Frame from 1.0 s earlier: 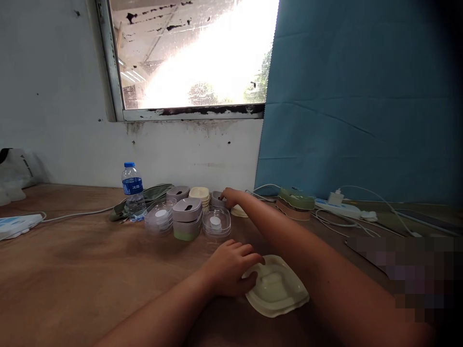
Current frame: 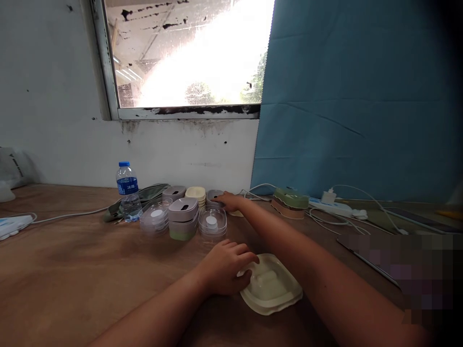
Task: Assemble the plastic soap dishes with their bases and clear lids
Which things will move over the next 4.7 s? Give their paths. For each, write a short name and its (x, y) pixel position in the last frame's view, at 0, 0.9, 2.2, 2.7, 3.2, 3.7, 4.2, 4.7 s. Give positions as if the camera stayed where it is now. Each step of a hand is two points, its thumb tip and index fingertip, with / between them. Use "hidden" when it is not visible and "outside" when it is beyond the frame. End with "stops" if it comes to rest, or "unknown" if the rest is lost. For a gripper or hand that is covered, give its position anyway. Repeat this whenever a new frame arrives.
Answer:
cream soap dish base: (270, 284) (271, 284) (263, 209) (236, 201) stops
green slotted soap dish: (291, 199) (291, 199) (291, 199) (291, 199) (291, 199) (290, 197) (285, 198) (273, 276)
clear lid with round sticker: (291, 193) (291, 193) (291, 193) (291, 193) (291, 193) (291, 191) (285, 190) (272, 263)
cream soap dish base: hidden hidden hidden hidden hidden hidden (285, 208) (280, 286)
left hand: (252, 274)/(259, 265) (251, 273)/(258, 266) (225, 235)/(232, 234) (218, 231)/(224, 231) (219, 234)/(226, 233) (220, 236)/(229, 237) (222, 237)/(230, 238) (248, 274)/(253, 245)
right hand: (222, 210)/(211, 202) (217, 208)/(214, 204) (267, 222)/(267, 221) (232, 208)/(232, 204) (233, 207)/(233, 202) (281, 198)/(294, 187) (287, 212)/(292, 191) (307, 312)/(281, 262)

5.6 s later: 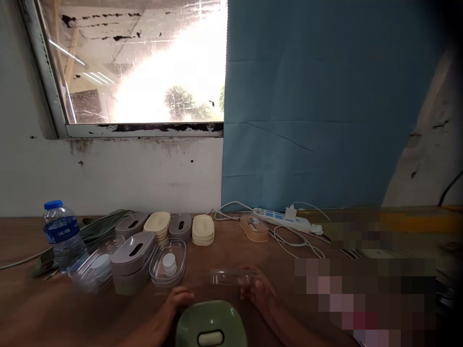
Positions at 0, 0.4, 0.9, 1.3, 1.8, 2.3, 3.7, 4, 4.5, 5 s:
green slotted soap dish: (211, 331) (211, 342) outside outside outside outside (217, 301) (228, 263) (183, 213) (177, 221)
clear lid with round sticker: (230, 283) (237, 311) (214, 327) (170, 256) (166, 260) stops
cream soap dish base: (211, 338) outside outside outside outside outside outside outside outside outside
left hand: outside/(192, 298) outside/(193, 300) outside (169, 291)/(179, 284) (164, 279)/(174, 272) outside/(209, 333) (174, 332)/(177, 280) outside/(199, 333) outside/(203, 345) outside/(203, 345)
right hand: (259, 280)/(242, 269) (247, 271)/(241, 295) (227, 273)/(231, 299) (229, 280)/(231, 292) (230, 288)/(233, 299) (226, 328)/(222, 308) (232, 320)/(227, 302) (237, 279)/(228, 264) (186, 223)/(185, 215) (181, 225)/(181, 220)

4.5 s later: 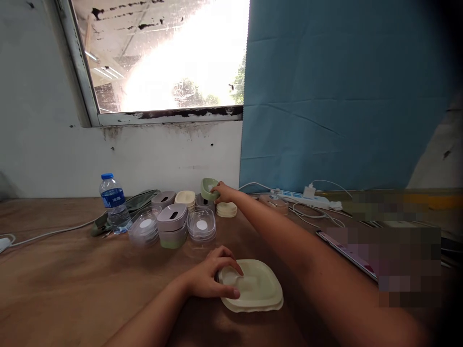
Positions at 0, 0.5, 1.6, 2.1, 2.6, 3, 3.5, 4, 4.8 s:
green slotted soap dish: (210, 189) (204, 197) stops
cream soap dish base: (251, 285) (250, 286) (249, 261) (230, 194) (225, 199) stops
pink slotted soap dish: (274, 205) (274, 205) (274, 205) (274, 205) (274, 205) (274, 205) (273, 206) (261, 242) (260, 265)
clear lid with round sticker: (274, 200) (274, 200) (274, 200) (274, 200) (274, 200) (274, 200) (274, 201) (262, 233) (262, 238)
cream soap dish base: hidden hidden hidden hidden hidden hidden hidden (258, 252) (259, 264)
left hand: (240, 301)/(245, 277) (241, 307)/(245, 277) (219, 253)/(221, 242) (209, 242)/(210, 237) (204, 236)/(204, 232) (204, 236)/(204, 233) (205, 238)/(207, 235) (210, 246)/(213, 247) (218, 259)/(226, 255)
right hand: (212, 198)/(210, 192) (207, 200)/(206, 197) (277, 285)/(266, 278) (229, 205)/(227, 200) (228, 210)/(224, 205) (250, 201)/(253, 189) (267, 207)/(279, 199) (271, 247)/(270, 229) (281, 261)/(270, 235)

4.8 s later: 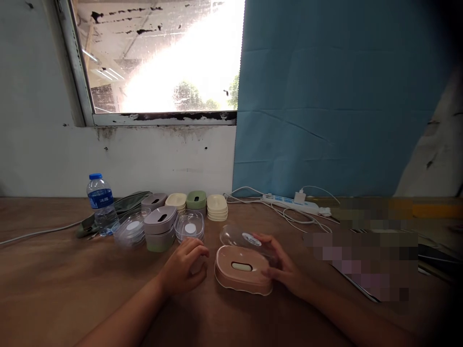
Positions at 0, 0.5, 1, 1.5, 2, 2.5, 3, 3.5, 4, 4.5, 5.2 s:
pink slotted soap dish: (244, 270) (244, 270) (244, 270) (243, 270) (243, 274) (241, 273) (263, 228) (227, 230) (218, 232) stops
clear lid with round sticker: (247, 242) (248, 258) (191, 217) (190, 222) stops
cream soap dish base: (242, 269) (242, 269) (242, 269) (242, 269) (241, 273) (234, 294) (245, 276) (239, 288) (249, 299) (262, 258) (215, 200)
left hand: (202, 263)/(210, 259) (223, 275)/(235, 272) (192, 236)/(200, 231) (189, 237)/(197, 231) (225, 304)/(231, 257) (225, 307)/(224, 245) (227, 304)/(238, 283) (238, 325)/(237, 310) (243, 330)/(242, 312) (223, 279)/(233, 270) (212, 266)/(217, 266)
right hand: (263, 266)/(255, 240) (260, 249)/(259, 244) (265, 245)/(266, 254) (261, 293)/(245, 253) (259, 304)/(242, 257) (258, 307)/(243, 274) (265, 245)/(259, 232) (234, 247)/(228, 234) (232, 261)/(231, 255) (268, 279)/(266, 278) (219, 210)/(218, 206)

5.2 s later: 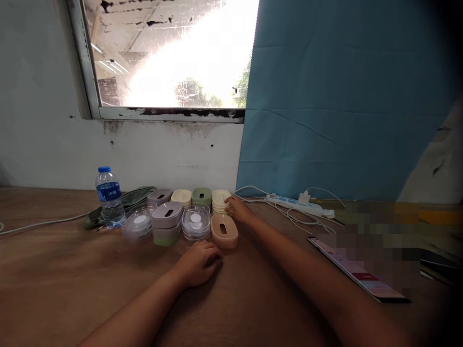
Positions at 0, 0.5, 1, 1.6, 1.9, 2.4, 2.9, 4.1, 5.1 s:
pink slotted soap dish: (224, 230) (224, 230) (224, 230) (224, 230) (224, 230) (224, 230) (224, 230) (224, 230) (245, 250)
cream soap dish base: (221, 197) (224, 196) (224, 196) (224, 196) (224, 196) (224, 196) (224, 196) (247, 246) (253, 276)
left hand: (219, 261)/(224, 261) (231, 260)/(236, 254) (225, 260)/(226, 262) (219, 262)/(214, 268) (220, 263)/(214, 268) (220, 263)/(214, 267) (221, 263)/(215, 267) (214, 238)/(213, 242) (238, 295)/(235, 258)
right hand: (224, 207)/(223, 203) (232, 214)/(227, 200) (253, 263)/(256, 258) (257, 270)/(262, 272) (256, 270)/(263, 273) (256, 270)/(262, 273) (253, 263)/(260, 268) (274, 260)/(263, 257) unknown

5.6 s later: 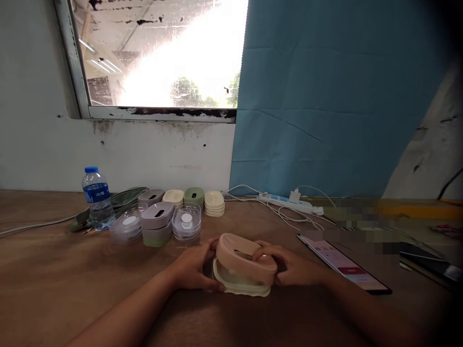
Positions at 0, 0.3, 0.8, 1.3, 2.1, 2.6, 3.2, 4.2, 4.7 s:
pink slotted soap dish: (246, 258) (243, 266) (242, 267) stops
clear lid with round sticker: (187, 218) (187, 218) (187, 218) (187, 218) (188, 217) (190, 213) (198, 208) (235, 244) (240, 252)
cream soap dish base: (242, 281) (243, 286) (242, 287) (240, 271) stops
left hand: (223, 293)/(222, 239) (221, 294)/(221, 237) (220, 294)/(226, 255) (222, 291)/(227, 260) (193, 230)/(196, 222) (194, 227)/(192, 223) (195, 225)/(188, 221) (206, 235)/(204, 223) (214, 237)/(209, 235)
right hand: (277, 280)/(254, 263) (277, 283)/(251, 272) (266, 298)/(242, 247) (262, 303)/(239, 250) (263, 303)/(239, 250) (263, 304)/(239, 250) (263, 304)/(239, 250) (255, 268)/(257, 224) (260, 276)/(254, 234)

